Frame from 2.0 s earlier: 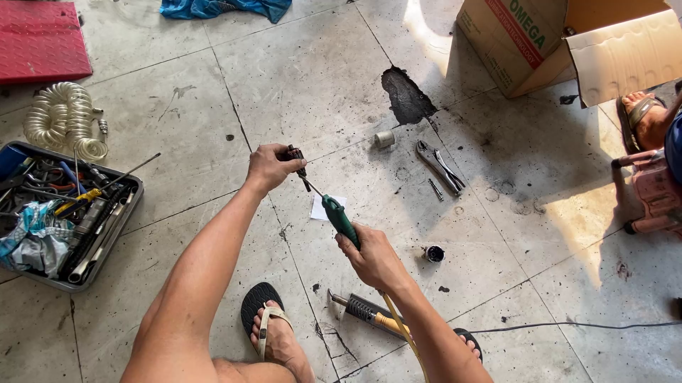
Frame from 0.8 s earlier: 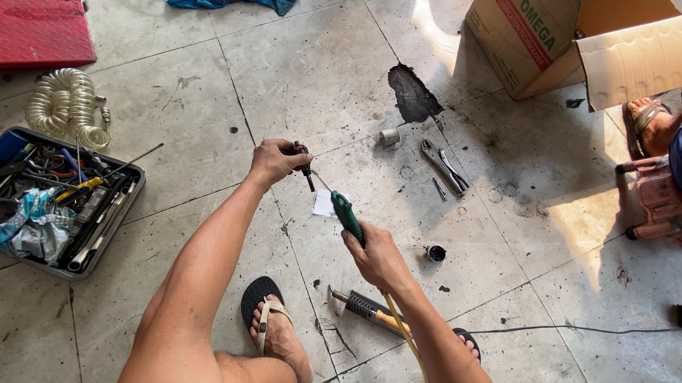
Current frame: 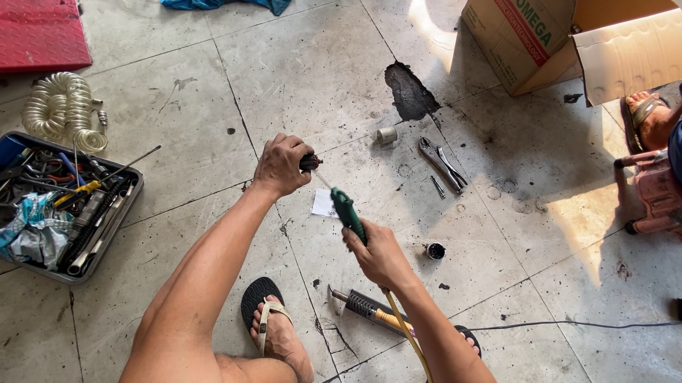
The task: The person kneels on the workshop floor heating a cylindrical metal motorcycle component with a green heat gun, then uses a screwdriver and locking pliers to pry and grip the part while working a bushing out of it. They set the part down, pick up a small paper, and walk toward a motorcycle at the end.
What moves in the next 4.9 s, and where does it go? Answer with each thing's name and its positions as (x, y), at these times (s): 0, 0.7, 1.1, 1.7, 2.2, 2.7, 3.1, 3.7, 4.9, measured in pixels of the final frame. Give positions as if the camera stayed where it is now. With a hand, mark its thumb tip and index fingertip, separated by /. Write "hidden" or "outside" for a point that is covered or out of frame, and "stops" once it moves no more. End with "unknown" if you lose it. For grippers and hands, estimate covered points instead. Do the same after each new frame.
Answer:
green air blow gun: (347, 213) (353, 207) (352, 208) (350, 209) (347, 211) (347, 214) (367, 204) hidden outside
dark motor armature with shaft: (309, 162) (302, 152) (298, 157) (298, 159) (300, 160) (304, 161) (305, 162) (321, 169) (344, 235)
left hand: (304, 172)/(310, 153) (306, 160)/(306, 146) (296, 168)/(298, 144) (289, 171)/(296, 146) (295, 164)/(294, 148) (301, 158)/(296, 153) (307, 156)/(301, 157) (325, 166)/(317, 164) (345, 233)/(334, 236)
right hand: (341, 229)/(349, 244) (349, 226)/(355, 240) (348, 226)/(353, 240) (348, 228)/(352, 240) (348, 232)/(350, 242) (351, 235)/(352, 240) (384, 234)/(379, 231) unknown

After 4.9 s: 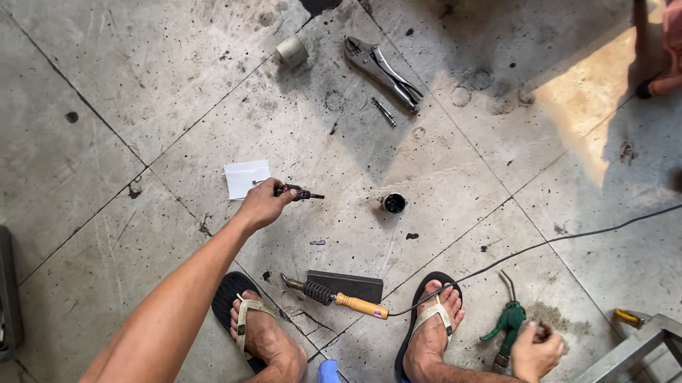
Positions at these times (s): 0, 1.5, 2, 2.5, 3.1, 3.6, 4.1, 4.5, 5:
dark motor armature with shaft: (296, 193) (214, 204) (222, 198) (246, 192) (250, 189) (246, 179) (245, 170) (242, 167) (238, 180)
small white paper packet: (246, 178) (257, 187) (304, 170) (316, 169) stops
left hand: (296, 195)/(286, 194) (217, 212)/(216, 209) (226, 207)/(224, 204) (248, 200)/(246, 195) (254, 202)/(249, 188) (249, 193)/(241, 176) (248, 184)/(240, 167) (254, 190)/(240, 164) (246, 182)/(232, 164)

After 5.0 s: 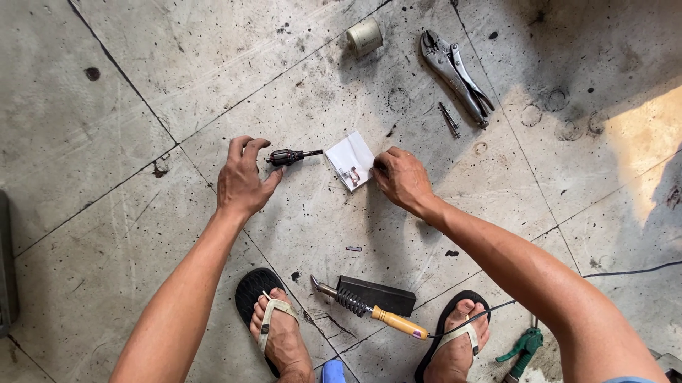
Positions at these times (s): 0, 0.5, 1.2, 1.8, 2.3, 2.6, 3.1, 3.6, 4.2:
green air blow gun: (527, 344) (527, 344) (527, 344) (527, 344) (505, 343) (575, 352) (510, 294) (387, 190) (379, 174)
round metal motor housing with black interior: (435, 229) (435, 229) (435, 229) (435, 229) (422, 223) (411, 203) (327, 159) (270, 123) (285, 124)
small white paper packet: (352, 161) (362, 165) (364, 178) stops
left hand: (279, 167)/(265, 144) (244, 146)/(279, 151) (379, 233)/(396, 192) (362, 231)/(385, 197) (416, 232)/(411, 202) (410, 209)/(390, 188) (336, 162)/(310, 128) (288, 133)/(265, 103) (302, 133)/(281, 102)
right hand: (376, 171)/(378, 168) (377, 189)/(383, 169) (431, 158)/(347, 148) (511, 370)/(519, 358) (476, 355)/(487, 346) (550, 351)/(548, 349) (462, 250)/(454, 267) (370, 173)/(377, 195) (366, 163)/(377, 180)

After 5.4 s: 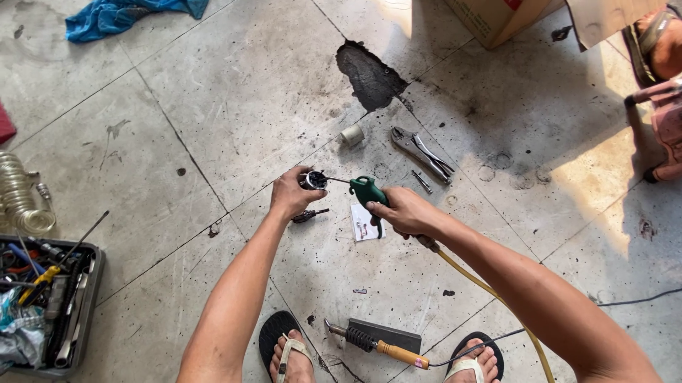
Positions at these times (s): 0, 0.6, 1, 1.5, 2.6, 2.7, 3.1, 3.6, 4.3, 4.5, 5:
green air blow gun: (369, 195) (364, 200) (365, 200) (390, 203) outside stops
round metal motor housing with black interior: (313, 181) (319, 183) (317, 179) (323, 178) (374, 173) (374, 171) (377, 172) (378, 171) (366, 176) (349, 225) (347, 251)
left hand: (324, 195)/(312, 172) (325, 199)/(318, 172) (323, 197)/(316, 169) (328, 197)/(320, 169) (380, 187)/(367, 167) (382, 184)/(364, 167) (386, 181)/(367, 171) (389, 180)/(371, 169) (366, 192)/(359, 169) (346, 239)/(342, 213) (342, 269)/(344, 245)
right hand: (369, 203)/(375, 217) (363, 208)/(372, 215) (365, 212)/(374, 217) (391, 219)/(400, 226) (586, 268)/(591, 273) (533, 199)/(533, 197) (464, 95)/(464, 83) (448, 111)/(448, 111) (450, 245)/(446, 236) (433, 241)/(430, 235) (411, 191)/(406, 193)

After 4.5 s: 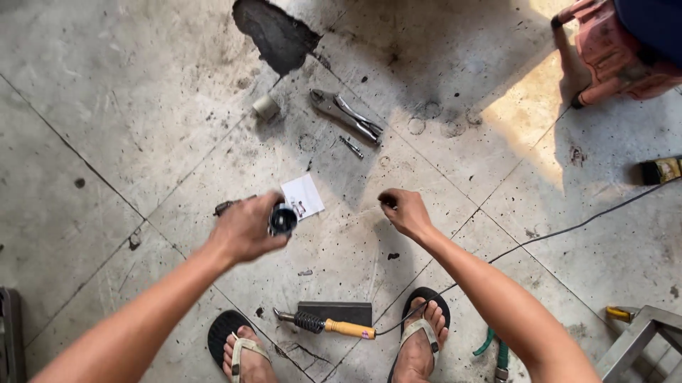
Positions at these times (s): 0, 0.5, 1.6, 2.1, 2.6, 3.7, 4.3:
green air blow gun: (494, 343) (494, 343) (494, 343) (494, 343) (507, 340) (317, 227) (316, 225)
round metal motor housing with black interior: (282, 220) (294, 239) (302, 239) (304, 234) (295, 241) (274, 192) (280, 191)
long thin metal bolt: (351, 147) (351, 147) (346, 149) (319, 154) stops
long thin metal bolt: (354, 146) (354, 146) (351, 154) (331, 157) stops
left hand: (285, 230)/(277, 201) (293, 252)/(291, 225) (299, 252)/(303, 226) (302, 248)/(304, 220) (299, 252)/(297, 223) (284, 200)/(273, 180) (291, 202)/(280, 177)
right hand: (382, 205)/(379, 199) (353, 155)/(348, 157) (369, 152)/(364, 153) (405, 191)/(403, 184) (502, 360)/(515, 355) (320, 237)/(335, 245) (321, 239)/(334, 244)

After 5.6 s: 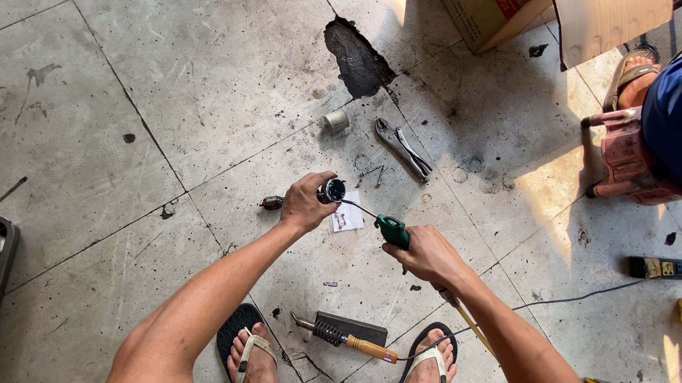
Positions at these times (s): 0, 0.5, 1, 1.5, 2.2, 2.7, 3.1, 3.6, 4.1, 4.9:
green air blow gun: (392, 231) (390, 230) (387, 229) (387, 231) (392, 228) (391, 228) (391, 227) (401, 218) (409, 213) (374, 193)
round metal motor housing with black interior: (331, 190) (335, 192) (337, 194) (338, 195) (338, 200) (336, 198) (316, 186) (293, 193) (293, 193) hidden
pale grey cylindrical metal casing: (336, 121) (336, 121) (336, 121) (336, 121) (336, 121) (336, 121) (336, 121) (336, 121) (329, 143) (332, 164)
left hand: (334, 203)/(334, 177) (335, 204)/(337, 178) (336, 206)/(338, 179) (336, 207)/(339, 181) (335, 211)/(341, 187) (334, 208)/(339, 186) (314, 201)/(314, 177) (284, 185)/(285, 162) (319, 158)/(322, 133) (331, 179)/(330, 154)
right hand: (386, 246)/(403, 253) (386, 242)/(402, 249) (383, 245)/(398, 253) (381, 243)/(399, 252) (383, 240)/(401, 250) (383, 242)/(402, 252) (380, 243)/(398, 254) (393, 238)/(410, 250) (394, 232)/(413, 245) (376, 210)/(395, 220)

